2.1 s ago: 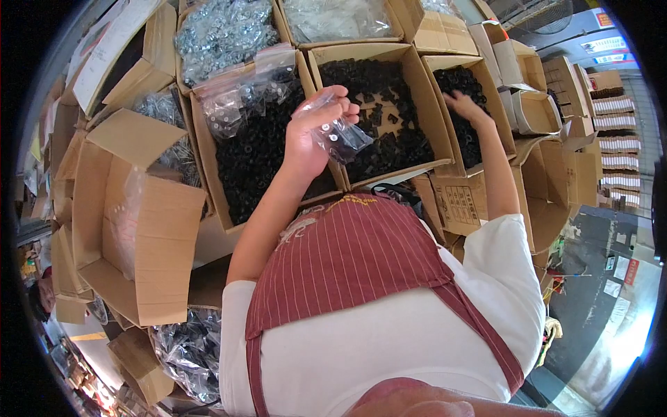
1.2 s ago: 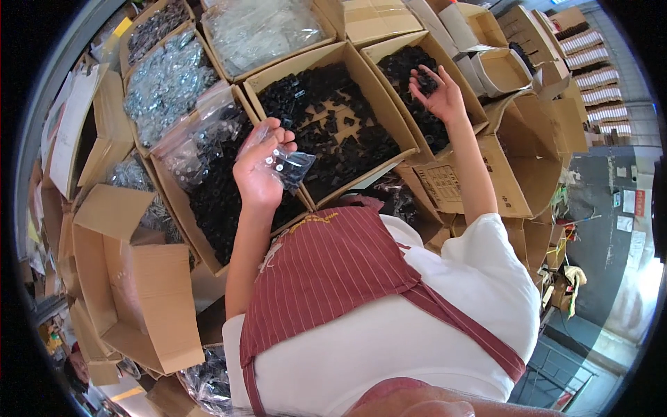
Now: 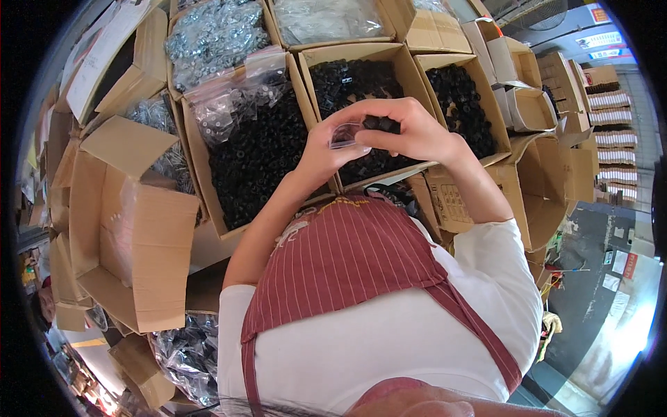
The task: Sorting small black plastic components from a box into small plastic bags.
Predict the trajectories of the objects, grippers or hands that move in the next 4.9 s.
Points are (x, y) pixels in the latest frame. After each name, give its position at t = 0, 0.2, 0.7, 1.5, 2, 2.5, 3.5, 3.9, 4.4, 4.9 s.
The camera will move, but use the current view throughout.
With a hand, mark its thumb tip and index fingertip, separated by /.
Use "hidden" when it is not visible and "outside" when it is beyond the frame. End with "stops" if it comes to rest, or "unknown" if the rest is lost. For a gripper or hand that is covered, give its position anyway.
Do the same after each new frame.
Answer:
small clear zip bag: (345, 136) (345, 135) (349, 134) (346, 134) (348, 134) (348, 132) (351, 133) (348, 131) (354, 142) (364, 136)
left hand: (366, 147)/(365, 113) (368, 148)/(369, 122) (370, 145)/(370, 127) (368, 144)/(367, 123) (368, 145)/(368, 114) (370, 138)/(366, 121) (371, 143)/(367, 122) (371, 142)/(371, 125) (373, 156)/(376, 138) (351, 122)/(356, 116)
right hand: (361, 137)/(344, 119) (363, 127)/(345, 118) (361, 99)/(346, 112) (363, 133)/(332, 98) (365, 130)/(325, 101) (370, 84)/(352, 102) (345, 108)/(336, 102) (448, 90)/(441, 82) (397, 144)/(380, 131) (386, 131)/(390, 124)

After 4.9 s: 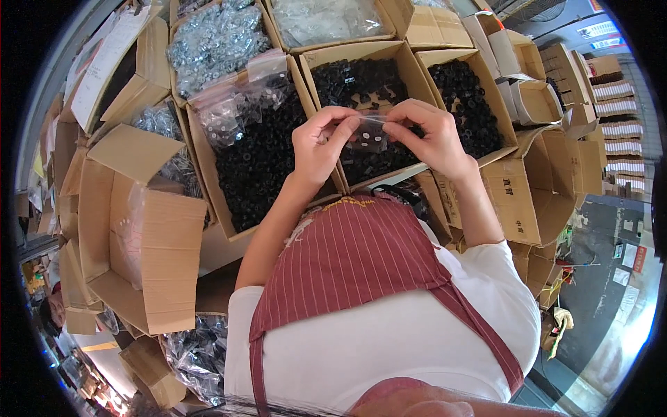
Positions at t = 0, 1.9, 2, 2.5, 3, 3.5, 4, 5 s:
small clear zip bag: (368, 134) (372, 166) (371, 166) (392, 151) (471, 199) hidden hidden hidden
small clear zip bag: hidden hidden hidden hidden (261, 58) (285, 78) (336, 135) (330, 121)
left hand: (355, 121)/(359, 115) (369, 148)/(367, 144) (369, 150)/(366, 146) (369, 136)/(368, 137) (265, 59)/(261, 41) (284, 62)/(280, 54) (324, 107)/(325, 108) (333, 137)/(335, 105)
right hand: (390, 129)/(393, 122) (386, 151)/(390, 147) (387, 153)/(390, 149) (421, 156)/(427, 152) (484, 197)/(483, 187) (435, 144)/(434, 121) (365, 143)/(355, 133) (358, 159)/(336, 147)

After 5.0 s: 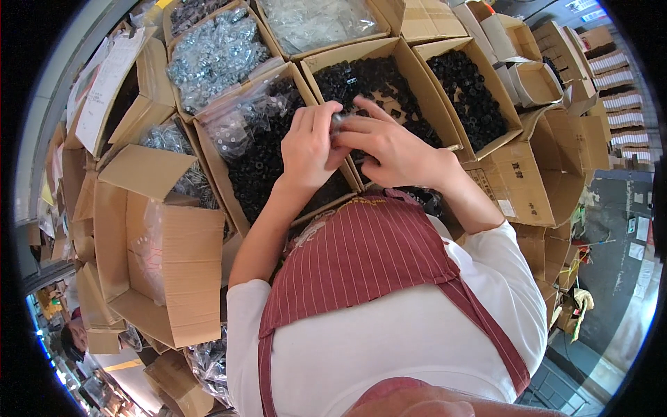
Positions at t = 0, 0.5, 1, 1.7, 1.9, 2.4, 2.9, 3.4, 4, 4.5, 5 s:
small clear zip bag: (338, 123) (350, 139) (322, 119) (322, 118) (326, 120) (330, 123) (340, 136) (337, 132) stops
handful of small black plastic clips: hidden hidden hidden hidden hidden (386, 117) (365, 118) (374, 120) (381, 101) (366, 109) (362, 119)
left hand: (342, 139)/(341, 108) (349, 146)/(357, 123) (342, 128)/(334, 111) (338, 124)/(332, 108) (341, 126)/(336, 111) (348, 130)/(343, 107) (360, 144)/(360, 118) (358, 140)/(356, 112) (356, 135)/(352, 115) (356, 135)/(353, 117) (354, 138)/(349, 110)
right hand: (368, 157)/(346, 147) (371, 174)/(353, 164) (377, 128)/(376, 110) (369, 161)/(367, 133) (365, 169)/(362, 157) (385, 91)/(359, 103) (364, 121)/(339, 106) (350, 125)/(330, 112) (370, 71)/(346, 92) (354, 120)/(333, 106) (362, 129)/(320, 105)

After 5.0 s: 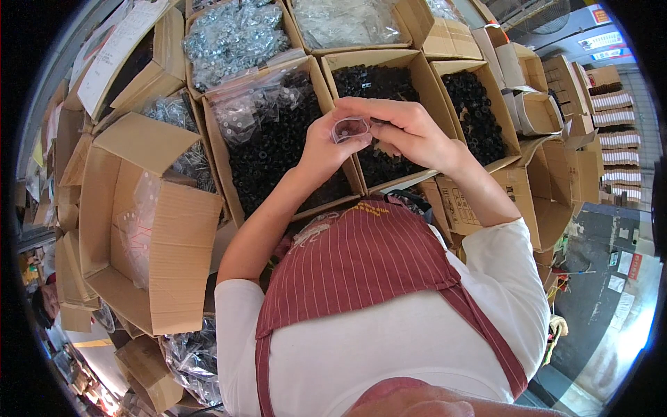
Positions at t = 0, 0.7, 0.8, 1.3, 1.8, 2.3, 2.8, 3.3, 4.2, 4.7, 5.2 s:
handful of black plastic rings: hidden hidden hidden hidden hidden hidden (476, 115) (475, 105) (375, 124) (380, 108) (371, 120)
left hand: (364, 141)/(364, 113) (375, 143)/(371, 127) (375, 143)/(370, 126) (373, 141)/(370, 121) (370, 135)/(371, 119) (370, 139)/(372, 125) (364, 132)/(363, 120) (363, 134)/(363, 122) (363, 140)/(360, 111) (366, 136)/(362, 116) (369, 136)/(365, 110)
right hand: (378, 133)/(343, 103) (372, 109)/(336, 91) (377, 107)/(339, 85) (374, 117)/(332, 80) (461, 86)/(459, 89) (447, 126)/(448, 111) (479, 103)/(470, 103) (485, 88)/(478, 91) (358, 137)/(346, 107) (374, 121)/(349, 101) (373, 126)/(334, 88)

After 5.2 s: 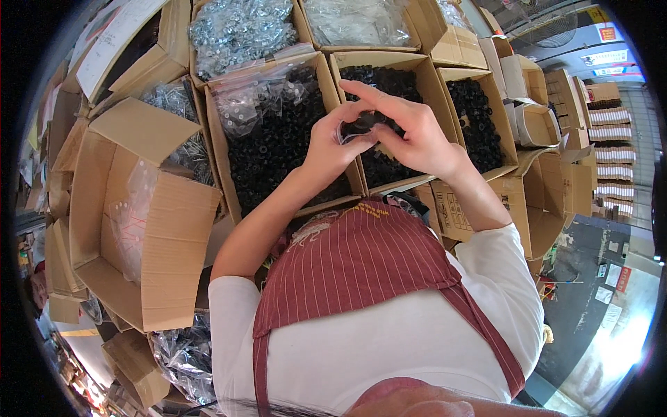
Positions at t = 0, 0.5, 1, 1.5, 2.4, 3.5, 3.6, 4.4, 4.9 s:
small clear zip bag: (356, 130) (353, 129) (356, 128) (354, 131) (351, 135) (347, 124) (348, 109) (352, 121) (352, 128)
handful of black plastic rings: (381, 122) (397, 118) (395, 122) (368, 105) hidden hidden hidden hidden hidden
left hand: (375, 137)/(373, 111) (376, 137)/(373, 117) (379, 137)/(375, 113) (375, 137)/(369, 112) (375, 137)/(372, 115) (367, 134)/(366, 97) (360, 116)/(358, 93) (340, 98)/(342, 94) (343, 107)/(343, 109)
right hand: (382, 129)/(348, 87) (383, 86)/(355, 98) (380, 88)/(350, 91) (376, 105)/(332, 72) (389, 144)/(355, 126) (369, 127)/(373, 122) (371, 108)/(377, 102) (368, 108)/(378, 102) (358, 116)/(365, 109)

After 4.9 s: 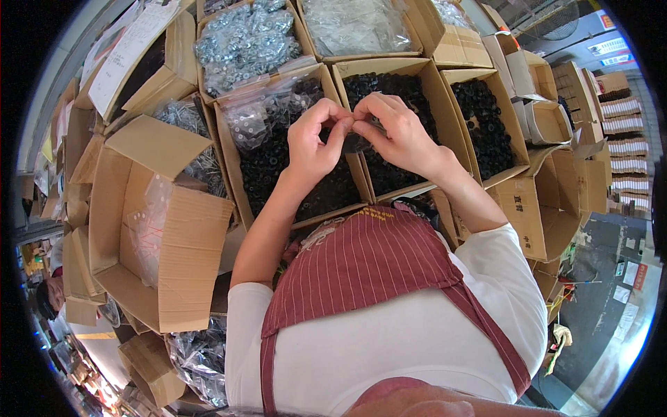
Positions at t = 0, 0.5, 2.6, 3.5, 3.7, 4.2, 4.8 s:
small clear zip bag: (354, 138) (354, 134) (472, 227) hidden hidden hidden hidden
small clear zip bag: hidden hidden hidden hidden hidden (248, 120) (369, 143)
left hand: (345, 118)/(345, 120) (347, 119)/(347, 119) (366, 148)/(370, 141) (299, 103)/(294, 93) (262, 120)/(249, 106) (245, 114)/(240, 111) (353, 136)/(361, 119)
right hand: (360, 126)/(366, 119) (367, 124)/(369, 117) (489, 225)/(481, 217) (430, 167)/(427, 160) (411, 157)/(406, 149) (418, 154)/(414, 141) (380, 155)/(378, 130)

